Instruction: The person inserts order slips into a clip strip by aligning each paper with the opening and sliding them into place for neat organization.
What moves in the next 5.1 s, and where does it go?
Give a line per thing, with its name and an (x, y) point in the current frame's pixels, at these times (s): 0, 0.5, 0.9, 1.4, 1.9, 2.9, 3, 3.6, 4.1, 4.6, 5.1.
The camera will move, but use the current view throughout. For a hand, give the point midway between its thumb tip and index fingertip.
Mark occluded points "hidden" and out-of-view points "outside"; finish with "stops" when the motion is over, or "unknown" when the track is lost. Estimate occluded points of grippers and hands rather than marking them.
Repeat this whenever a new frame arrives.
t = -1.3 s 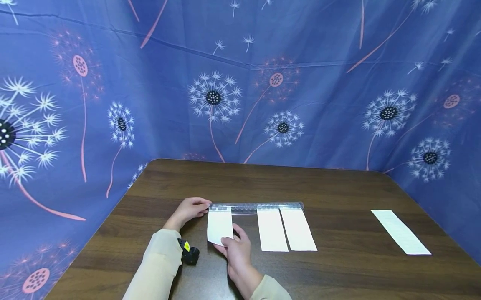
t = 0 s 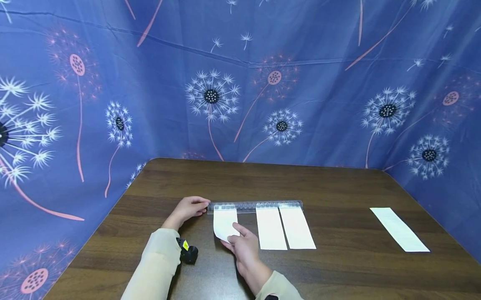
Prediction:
white paper order slip: (225, 223) (229, 223) (232, 223) (236, 223) (240, 222) (243, 223) (244, 223) (244, 223) stops
right hand: (234, 234) (238, 235) (242, 235) (246, 235) (250, 235) (253, 235) (254, 236) (255, 235) (265, 231) (276, 229) (285, 222)

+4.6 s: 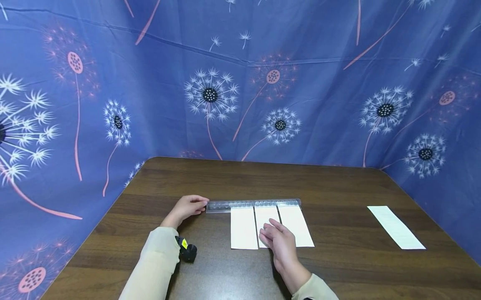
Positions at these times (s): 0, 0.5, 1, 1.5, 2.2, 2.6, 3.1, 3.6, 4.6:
right hand: (274, 227) (283, 221) (299, 217) (312, 215) (328, 212) (338, 212) (353, 212) (360, 210) (377, 214)

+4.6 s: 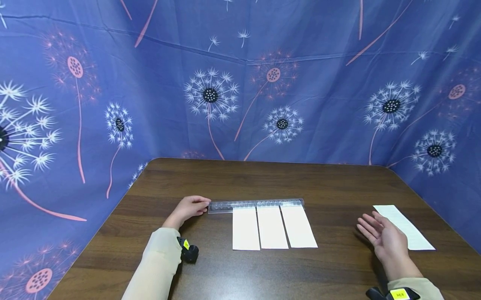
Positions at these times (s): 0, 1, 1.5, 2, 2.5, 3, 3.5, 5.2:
white paper order slip: (404, 226) (404, 226) (404, 226) (404, 226) (397, 222) (396, 223) (391, 224) (360, 215)
right hand: (383, 214) (407, 216) (419, 223) (425, 230) (419, 237) (414, 239) (407, 236) (384, 231)

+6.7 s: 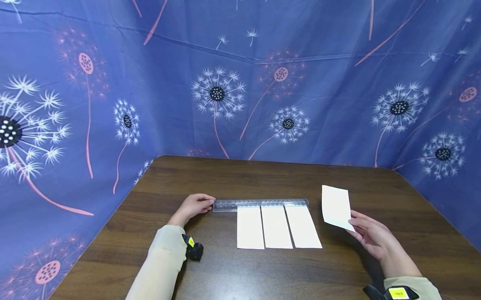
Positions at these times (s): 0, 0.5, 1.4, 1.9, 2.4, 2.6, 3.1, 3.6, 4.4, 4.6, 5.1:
white paper order slip: (337, 207) (325, 203) (303, 200) (292, 199) (284, 199) (279, 200) (267, 199) (253, 202) (231, 212) (228, 213) (220, 220)
right hand: (356, 218) (344, 213) (320, 208) (311, 207) (302, 208) (296, 208) (285, 208) (271, 210) (248, 220) (244, 221) (236, 228)

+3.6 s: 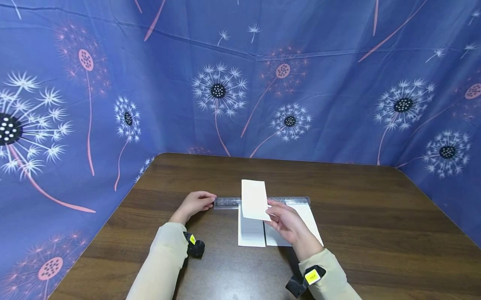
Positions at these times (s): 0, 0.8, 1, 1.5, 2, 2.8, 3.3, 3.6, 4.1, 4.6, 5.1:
white paper order slip: (254, 200) (232, 210) (229, 211) (221, 218) (223, 225) (224, 222) (225, 219) (225, 218) (225, 221) stops
right hand: (272, 208) (249, 217) (245, 219) (237, 226) (239, 232) (239, 229) (239, 227) (240, 226) (240, 225) (245, 225) (255, 218)

